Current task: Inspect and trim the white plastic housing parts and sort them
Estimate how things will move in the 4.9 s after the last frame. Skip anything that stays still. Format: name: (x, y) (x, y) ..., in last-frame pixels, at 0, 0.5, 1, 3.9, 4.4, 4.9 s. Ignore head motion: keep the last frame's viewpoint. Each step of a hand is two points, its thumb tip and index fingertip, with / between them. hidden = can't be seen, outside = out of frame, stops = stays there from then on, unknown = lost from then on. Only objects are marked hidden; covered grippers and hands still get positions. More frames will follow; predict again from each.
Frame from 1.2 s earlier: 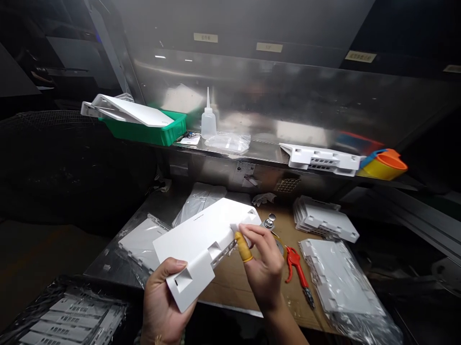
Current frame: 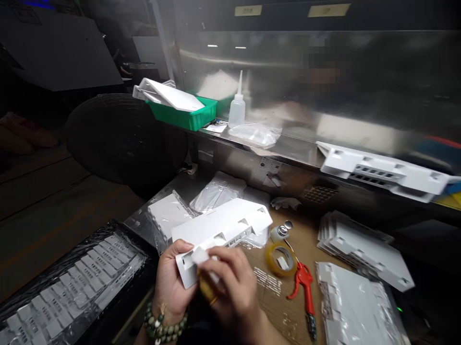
white plastic housing: (220, 233) (242, 237) (249, 255) (121, 340) outside outside
small white wiping pad: (200, 256) (255, 241) (255, 262) (283, 263) stops
red air blow gun: (303, 281) (303, 281) (303, 281) (265, 316) (245, 334) outside
left hand: (196, 246)/(206, 225) (234, 260)/(231, 246) (236, 284)/(227, 245) outside/(118, 343) outside outside
right hand: (215, 265)/(210, 258) (270, 270)/(268, 264) (282, 290)/(281, 291) (272, 314)/(263, 340) outside outside

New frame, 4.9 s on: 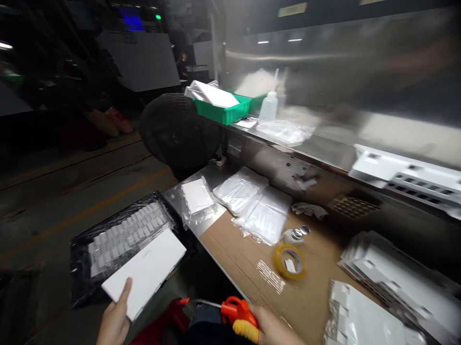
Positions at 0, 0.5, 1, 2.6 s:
white plastic housing: (145, 272) (186, 222) (253, 256) (318, 290)
red air blow gun: (238, 312) (295, 290) (320, 285) hidden
left hand: (139, 282)/(140, 280) (177, 227)/(178, 223) (244, 231)/(244, 238) (262, 219)/(261, 218)
right hand: (235, 327)/(235, 320) (297, 291)/(284, 291) (316, 289)/(319, 285) (354, 334)/(358, 329)

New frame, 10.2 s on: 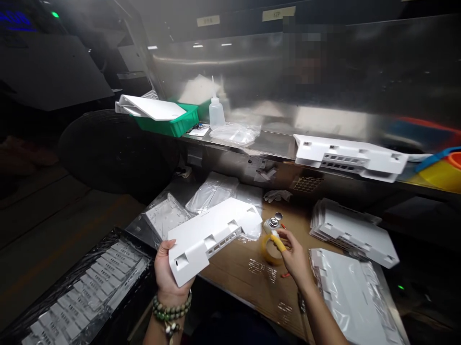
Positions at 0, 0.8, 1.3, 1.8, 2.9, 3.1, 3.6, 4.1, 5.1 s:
white plastic housing: (212, 247) (219, 239) hidden hidden (223, 248) (227, 251) (230, 252) (238, 252) (227, 246)
small white wiping pad: (273, 233) (236, 251) (221, 288) (214, 313) (291, 238) (290, 234) (304, 240) (299, 242) (225, 265)
right hand: (278, 242)/(275, 234) (241, 259)/(235, 251) (224, 297)/(219, 286) (219, 314)/(212, 310) (294, 233)/(287, 230) (288, 236)/(285, 230) (302, 246)/(304, 237) (306, 243)/(295, 241) (240, 274)/(226, 266)

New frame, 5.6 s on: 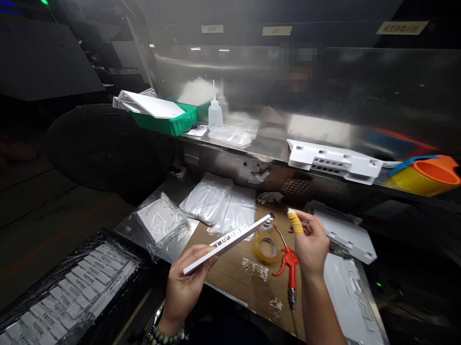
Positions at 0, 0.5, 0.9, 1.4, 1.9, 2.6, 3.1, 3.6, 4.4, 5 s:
white plastic housing: (229, 241) (217, 241) (212, 234) (215, 228) (214, 231) (210, 236) (216, 244) (224, 223) (203, 221) (202, 222)
small white wiping pad: (292, 212) (269, 218) (267, 219) (268, 217) (230, 231) (248, 212) (239, 231) (239, 241) (202, 262) (216, 247)
left hand: (213, 261)/(217, 255) (208, 254)/(210, 247) (204, 248)/(205, 239) (205, 248)/(208, 239) (205, 253)/(217, 241) (206, 253)/(212, 245) (212, 254)/(217, 249) (198, 216)/(213, 211) (195, 215)/(180, 205) (197, 218)/(174, 208)
right hand: (293, 220)/(292, 212) (267, 222)/(269, 220) (265, 222)/(269, 221) (269, 219)/(266, 219) (234, 237)/(228, 237) (255, 215)/(250, 216) (243, 232)/(240, 235) (243, 248)/(239, 241) (211, 269)/(206, 265) (225, 254)/(217, 250)

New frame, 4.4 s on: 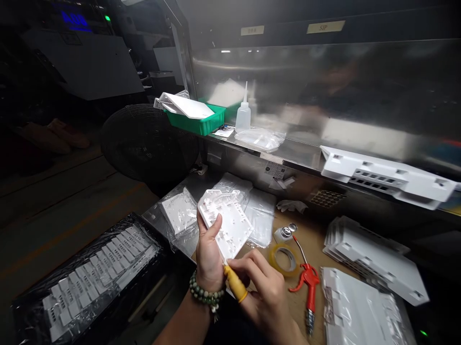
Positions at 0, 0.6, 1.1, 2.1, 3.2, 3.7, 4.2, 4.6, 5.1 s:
white plastic housing: (226, 222) (225, 223) (228, 217) (216, 250) (241, 242) (232, 243) (244, 263) (239, 261) (141, 302)
small white wiping pad: (225, 264) (239, 251) (269, 240) (285, 216) (258, 236) hidden hidden hidden (278, 261)
red air blow gun: (309, 280) (309, 280) (309, 280) (309, 280) (309, 280) (309, 280) (309, 280) (314, 278) (242, 315)
left hand: (220, 215)/(205, 203) (221, 218)/(199, 205) (205, 222)/(194, 204) (182, 255)/(178, 229) (238, 258)/(237, 232) (233, 255)/(230, 230) (220, 258)/(215, 227) (201, 262)/(211, 233) (136, 323)/(137, 313)
right hand: (234, 272)/(229, 267) (247, 259)/(240, 254) (277, 248)/(270, 240) (300, 226)/(293, 218) (267, 247)/(260, 239) (280, 244)/(277, 245) (313, 280)/(317, 270) (310, 285)/(313, 283) (252, 295)/(242, 340)

